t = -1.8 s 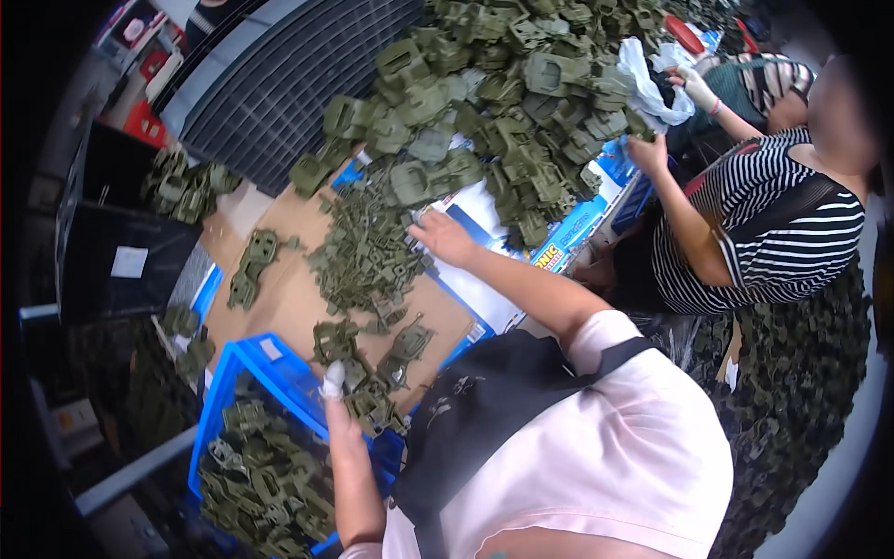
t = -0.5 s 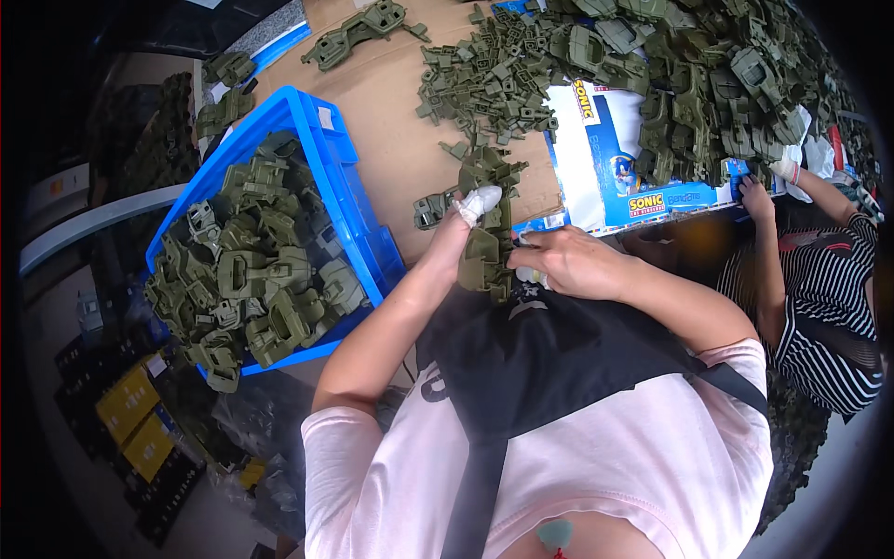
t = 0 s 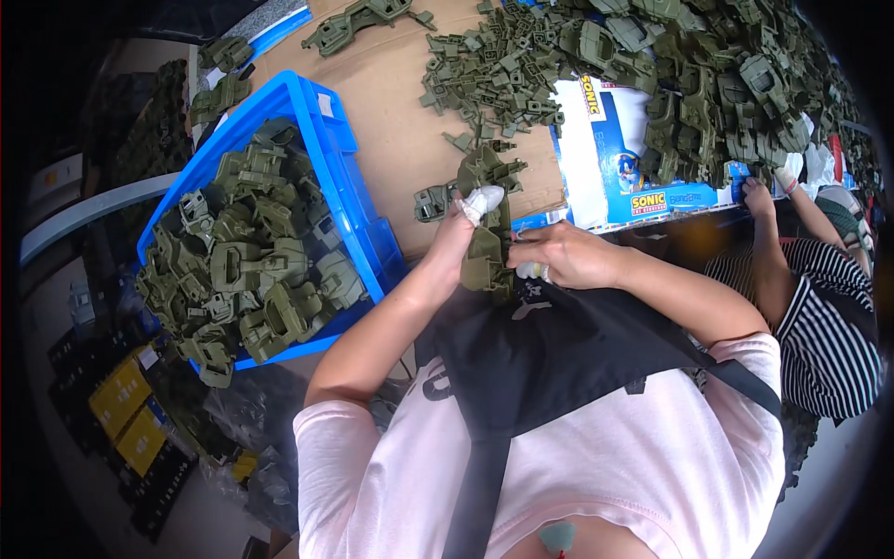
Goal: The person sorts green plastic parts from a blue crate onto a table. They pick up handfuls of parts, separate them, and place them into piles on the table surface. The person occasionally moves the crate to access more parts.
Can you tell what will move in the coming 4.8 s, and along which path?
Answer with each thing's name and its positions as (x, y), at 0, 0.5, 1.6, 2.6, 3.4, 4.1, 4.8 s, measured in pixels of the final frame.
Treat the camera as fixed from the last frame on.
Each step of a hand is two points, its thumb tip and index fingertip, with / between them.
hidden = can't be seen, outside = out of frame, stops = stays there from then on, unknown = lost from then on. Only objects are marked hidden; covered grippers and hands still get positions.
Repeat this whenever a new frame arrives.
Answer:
green toy truck body shell: (485, 224) (407, 184) (444, 158) (517, 253) (502, 243) (523, 223) (559, 186)
green toy truck chassis plate: (439, 201) (456, 199) hidden hidden hidden hidden hidden
left hand: (488, 189)/(498, 188) (381, 156)/(414, 156) (444, 153)/(417, 127) (502, 257)/(547, 207) (487, 265)/(482, 202) (509, 226)/(491, 151) (494, 216)/(461, 134)
right hand: (544, 265)/(517, 261) (500, 189)/(468, 175) (502, 209)/(513, 135) (559, 260)/(541, 219) (517, 268)/(485, 206) (548, 236)/(529, 141) (621, 217)/(628, 152)

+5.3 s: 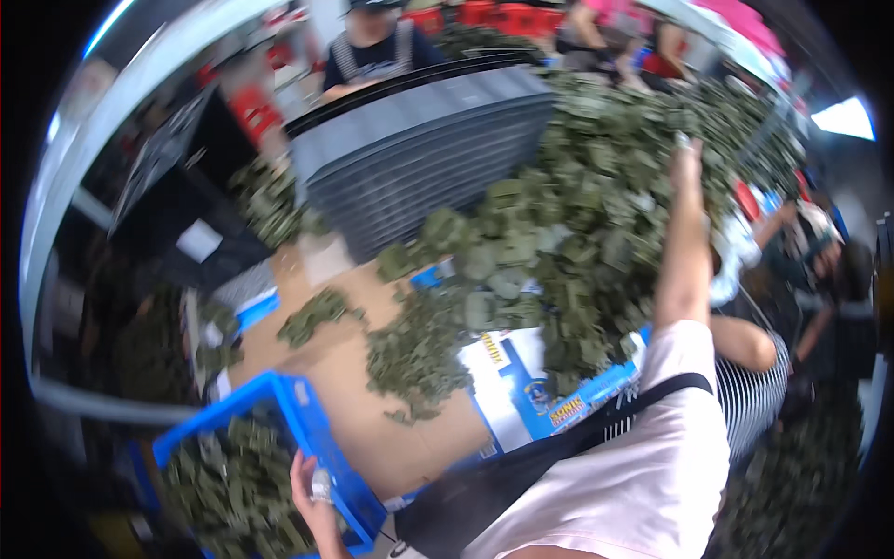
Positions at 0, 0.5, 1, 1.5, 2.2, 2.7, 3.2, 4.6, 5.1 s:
green toy truck body shell: hidden (252, 473) (309, 407) (399, 470) (374, 477) (415, 478) (415, 487) (429, 475) (419, 478)
left hand: (324, 470)/(300, 450) (254, 470)/(228, 462) (349, 471)/(324, 441) (410, 503)/(354, 471) (371, 466)/(369, 442) (430, 484)/(426, 445) (434, 496)/(426, 462) (427, 453)/(435, 447) (406, 456)/(418, 454)
right hand: (686, 141)/(682, 140) (609, 194)/(599, 167) (362, 462)/(351, 400) (440, 488)/(414, 445) (454, 423)/(436, 412) (475, 464)/(450, 451) (465, 464)/(441, 460) (470, 501)/(448, 501) (453, 505)/(435, 500)

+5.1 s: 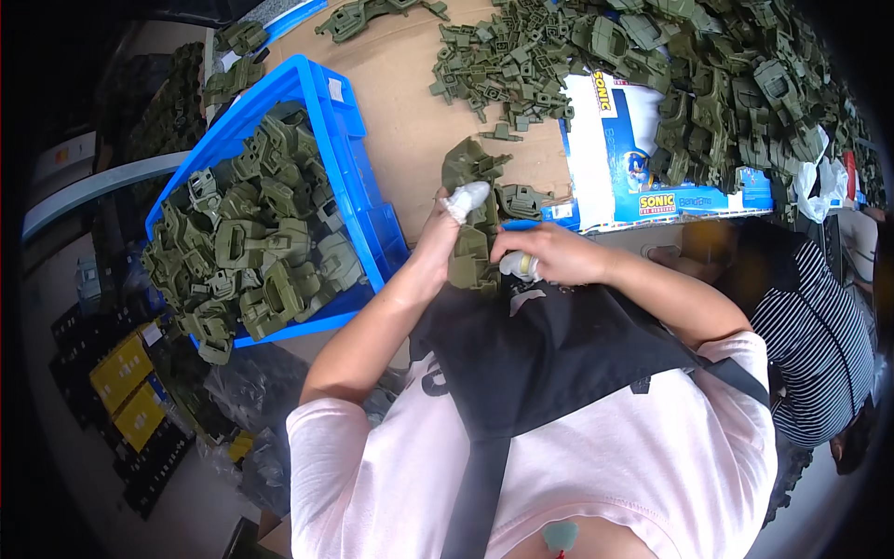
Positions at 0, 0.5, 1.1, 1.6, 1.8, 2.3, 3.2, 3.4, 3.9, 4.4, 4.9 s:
green toy truck body shell: (474, 217) (413, 166) (442, 157) (526, 238) (524, 247) (526, 247) (528, 240) (599, 176) (547, 229) (597, 156) hidden
green toy truck chassis plate: (520, 203) (524, 115) hidden hidden hidden hidden hidden hidden hidden hidden hidden
left hand: (466, 181)/(479, 184) (407, 157)/(400, 132) (451, 157)/(406, 122) (506, 243)/(552, 188) (502, 246)/(552, 204) (498, 249)/(551, 204) (499, 252)/(519, 198) (525, 231)/(497, 115) (526, 238)/(539, 161) (539, 178)/(508, 78) (372, 151)/(350, 116)
right hand: (515, 265)/(494, 251) (529, 191)/(527, 147) (519, 203)/(501, 161) (576, 247)/(552, 200) (568, 253)/(551, 210) (556, 252)/(546, 216) (555, 251)/(535, 194) (603, 212)/(627, 137) (588, 234)/(580, 158) (639, 202)/(654, 144) unknown

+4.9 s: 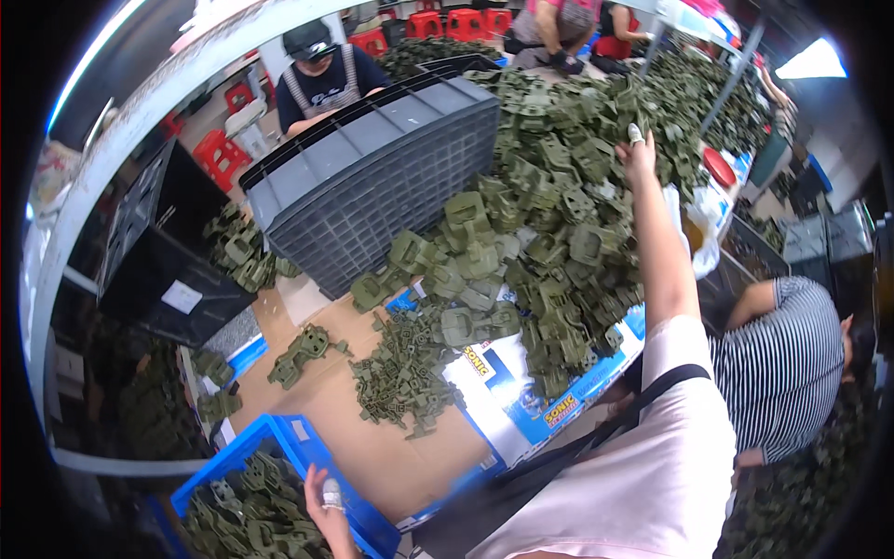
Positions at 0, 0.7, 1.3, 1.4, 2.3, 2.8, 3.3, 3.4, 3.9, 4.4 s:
green toy truck body shell: hidden outside (331, 521) (355, 498) (356, 505) (354, 504) (375, 507) (382, 504) (406, 499) (411, 506)
small green plastic fitting: hidden hidden hidden hidden hidden hidden (416, 438) (427, 445) (424, 474) (426, 480)
left hand: (334, 485)/(312, 465) outside (347, 555)/(354, 541) (361, 546)/(308, 531) (337, 499)/(359, 486) (336, 491)/(350, 482) (363, 494)/(370, 481) (376, 493)/(377, 476) (420, 499)/(414, 471) (427, 508)/(417, 478)
right hand: (629, 137)/(642, 126) (601, 171)/(584, 152) (377, 533)/(355, 511) (392, 522)/(369, 498) (424, 432)/(413, 426) (459, 432)/(443, 422) (433, 436)/(419, 429) (446, 450)/(429, 442) (453, 475)/(429, 467) (450, 476)/(426, 475)

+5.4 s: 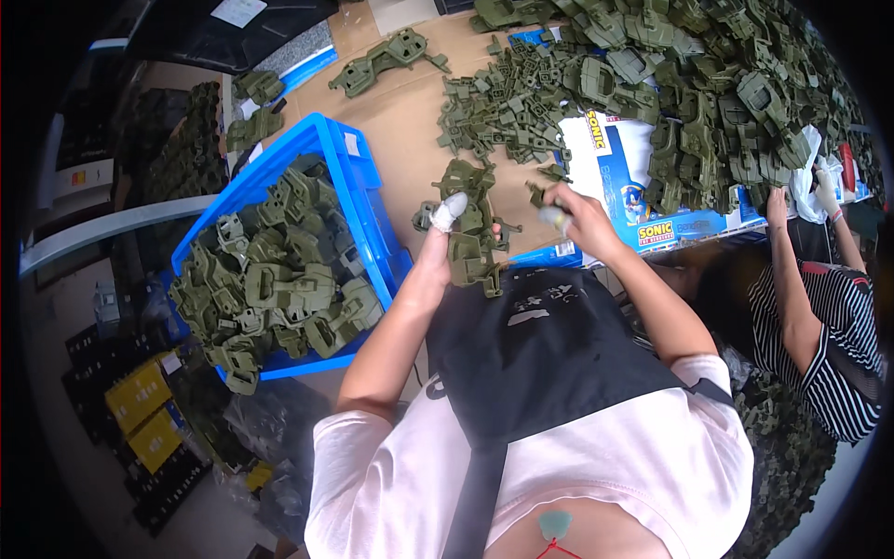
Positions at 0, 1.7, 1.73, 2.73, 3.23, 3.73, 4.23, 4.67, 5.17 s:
green toy truck body shell: (471, 226) (463, 197) (462, 194) (522, 279) (531, 268) (520, 269) (532, 261) (523, 264) (542, 235)
left hand: (456, 197)/(485, 208) (471, 198)/(433, 171) (470, 196)/(435, 171) (524, 279)/(548, 236) (513, 297)/(525, 195) (487, 292)/(492, 237) (509, 280)/(521, 226) (512, 265)/(508, 208) (487, 315)/(436, 179)
right hand: (549, 220)/(545, 204) (500, 256)/(510, 192) (498, 260)/(511, 193) (550, 277)/(544, 235) (572, 286)/(564, 244) (514, 286)/(493, 225) (555, 262)/(514, 215) (567, 271)/(530, 207) (582, 265)/(585, 204)

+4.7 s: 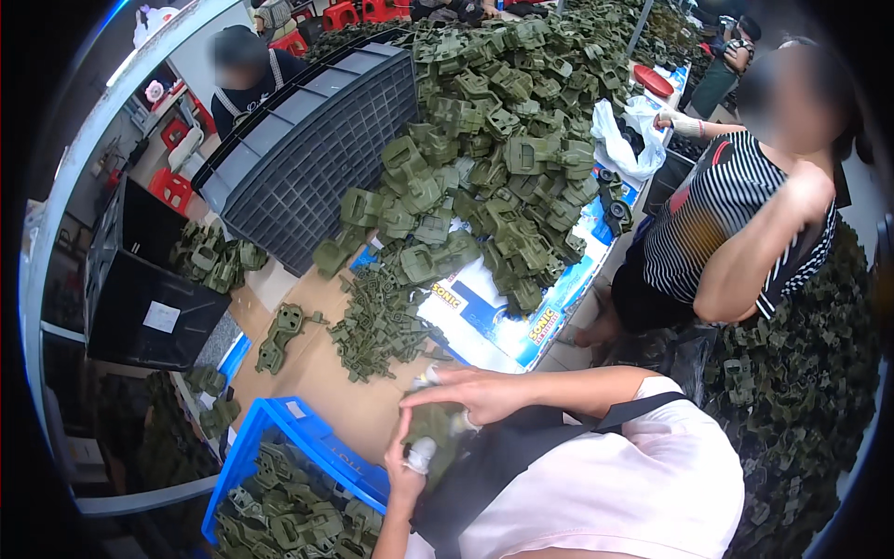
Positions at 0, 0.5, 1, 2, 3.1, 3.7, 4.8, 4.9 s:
green toy truck body shell: (434, 433) (429, 410) (440, 220) hidden hidden hidden hidden hidden
green toy truck body shell: hidden hidden hidden (299, 526) (408, 423) (353, 450) (425, 449) (423, 451)
left hand: (431, 437)/(405, 404) (431, 478)/(348, 414) (396, 412)/(315, 387) (295, 532)/(283, 548) (428, 456)/(365, 429) (370, 459)/(336, 447) (442, 446)/(426, 418) (443, 448)/(426, 420)
right hand: (465, 418)/(407, 400) (471, 408)/(442, 372) (500, 230)/(495, 193) unknown

